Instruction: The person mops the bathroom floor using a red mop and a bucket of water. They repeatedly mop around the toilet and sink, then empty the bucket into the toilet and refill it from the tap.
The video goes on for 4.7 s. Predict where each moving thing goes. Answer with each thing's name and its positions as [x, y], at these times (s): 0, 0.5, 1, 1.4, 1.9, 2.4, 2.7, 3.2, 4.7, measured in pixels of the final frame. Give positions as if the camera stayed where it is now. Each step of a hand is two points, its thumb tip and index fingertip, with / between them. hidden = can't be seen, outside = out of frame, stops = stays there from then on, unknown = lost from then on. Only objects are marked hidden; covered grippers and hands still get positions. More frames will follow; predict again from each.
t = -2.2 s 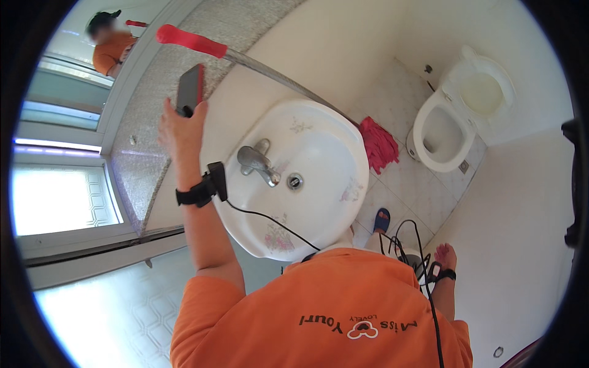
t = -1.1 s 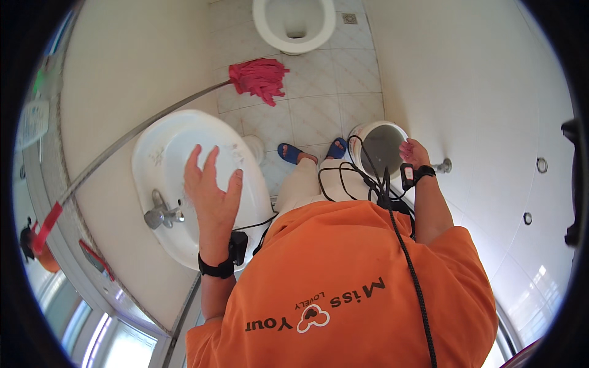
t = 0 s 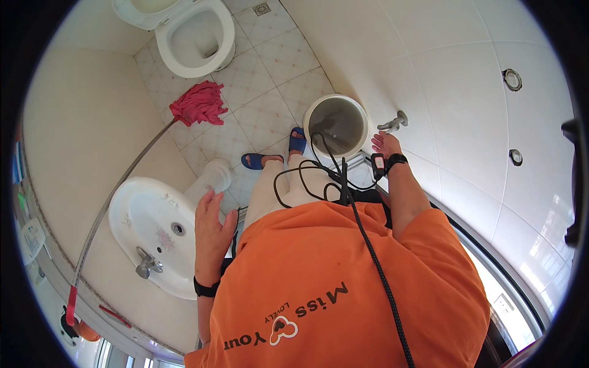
left hand: [231, 213]/[220, 195] [235, 217]/[226, 199] [235, 221]/[226, 206] [234, 223]/[224, 208] [232, 225]/[222, 211] [234, 215]/[227, 199] [241, 205]/[233, 189] [261, 182]/[256, 167] [282, 154]/[280, 152]
right hand: [380, 131]/[377, 132] [357, 129]/[353, 132] [299, 121]/[242, 145] unknown

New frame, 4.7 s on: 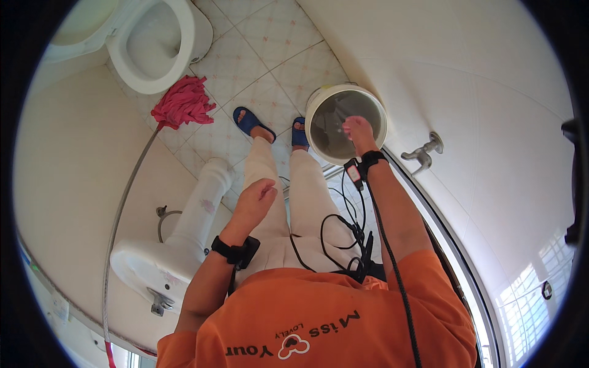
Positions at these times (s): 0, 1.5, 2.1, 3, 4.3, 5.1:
white plastic bucket with printed label: [345, 122] [342, 124] [340, 122] [336, 121] [333, 122] [330, 120]
left hand: [274, 193]/[272, 186] [253, 189]/[253, 189] [257, 187]/[257, 188] [254, 187]/[254, 187] stops
right hand: [347, 120]/[346, 119] [341, 90]/[352, 90] [335, 92]/[344, 90] [330, 90]/[339, 91] [316, 93]/[323, 95] [318, 96]/[325, 94]

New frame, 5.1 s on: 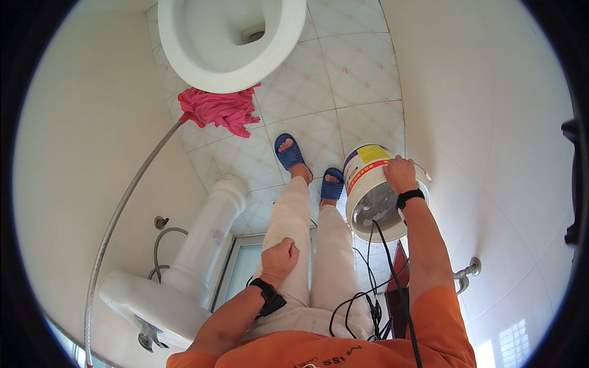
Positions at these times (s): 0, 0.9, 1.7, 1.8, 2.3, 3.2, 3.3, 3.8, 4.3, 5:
white plastic bucket with printed label: [380, 191] [377, 190] [386, 197] [385, 198] [387, 204] [328, 219] [311, 218] [225, 207] [155, 176] [165, 134]
left hand: [293, 245]/[292, 245] [299, 247]/[297, 247] [291, 239]/[289, 239] [288, 237]/[287, 238] [276, 249]/[278, 249] [295, 225]/[285, 218] [286, 226]/[284, 219] [247, 227]/[251, 222] [205, 224]/[217, 226] [174, 198]/[196, 208]
right hand: [384, 168]/[390, 167] [380, 165]/[390, 165] [405, 208]/[410, 213] [407, 224]/[412, 233] [390, 233]/[388, 236] [344, 278]/[353, 284] [323, 284]/[338, 287] [219, 296]/[245, 292] [128, 277]/[145, 256] [61, 179]/[117, 160]

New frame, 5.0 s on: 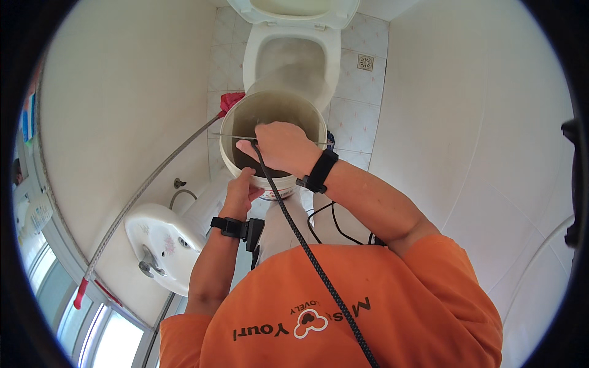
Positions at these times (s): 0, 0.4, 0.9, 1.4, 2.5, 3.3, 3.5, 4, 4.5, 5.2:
white plastic bucket with printed label: [273, 145] [280, 136] [283, 132] [284, 113] [282, 151] [319, 206] [343, 199] [354, 206] [352, 214] [347, 225]
left hand: [252, 168]/[255, 176] [255, 146]/[260, 154] [258, 108]/[265, 115] [259, 73]/[263, 65] [263, 166]/[262, 156] [257, 222]/[257, 212] [233, 238]/[233, 229] [236, 234]/[236, 226] [215, 230]/[217, 224] [219, 231]/[219, 228]
right hand: [247, 145]/[268, 150] [259, 123]/[274, 131] [265, 100]/[280, 108] [274, 78]/[277, 75] [293, 166]/[298, 163] [325, 222]/[327, 212] [336, 212]/[340, 206] [353, 217]/[354, 214] [351, 227]/[352, 226] [344, 240]/[345, 239]

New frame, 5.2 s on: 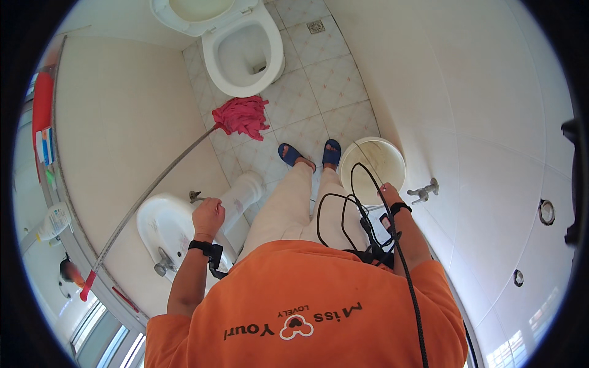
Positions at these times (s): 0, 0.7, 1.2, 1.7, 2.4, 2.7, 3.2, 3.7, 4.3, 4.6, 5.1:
left hand: [219, 206]/[219, 204] [216, 205]/[216, 204] [218, 205]/[218, 204] [217, 204]/[216, 202] [217, 204]/[217, 203] [218, 203]/[217, 203] [218, 203]/[216, 203] [218, 204]/[217, 204] [217, 212]/[217, 209] [213, 216]/[215, 213] [213, 216]/[214, 214]
right hand: [379, 192]/[381, 191] [376, 198]/[379, 199] [382, 199]/[387, 192] [408, 195]/[404, 198] [417, 201]/[420, 195] [417, 202]/[420, 195] [420, 202]/[422, 197] [417, 190]/[413, 191] [378, 204]/[377, 209] [371, 205]/[371, 214] [369, 214]/[364, 219]

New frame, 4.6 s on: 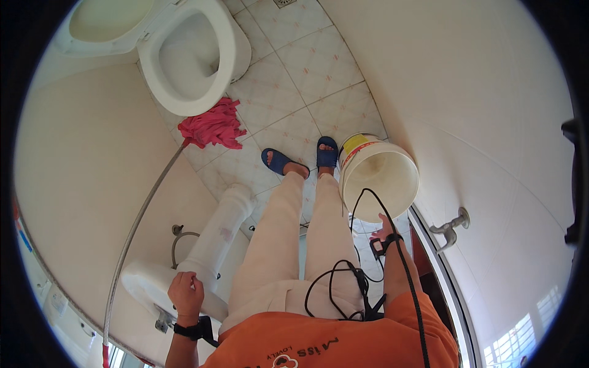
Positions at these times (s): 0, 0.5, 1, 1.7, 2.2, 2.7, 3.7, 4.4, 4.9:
white plastic bucket with printed label: [378, 178] [378, 178] [377, 176] [319, 123] [320, 16] [276, 26] outside outside [319, 86]
left hand: [193, 280]/[194, 277] [193, 281]/[193, 278] [193, 283]/[194, 280] [200, 278]/[198, 277] [204, 277]/[202, 277] [205, 279]/[202, 279] [207, 278]/[207, 279] [199, 276]/[200, 275] [200, 278]/[200, 278]
right hand: [380, 213]/[379, 220] [377, 220]/[372, 224] [372, 217]/[370, 217] [365, 153]/[372, 151] [420, 88]/[395, 66] outside [146, 63]/[162, 36] [147, 67]/[164, 34] [304, 47]/[328, 50]

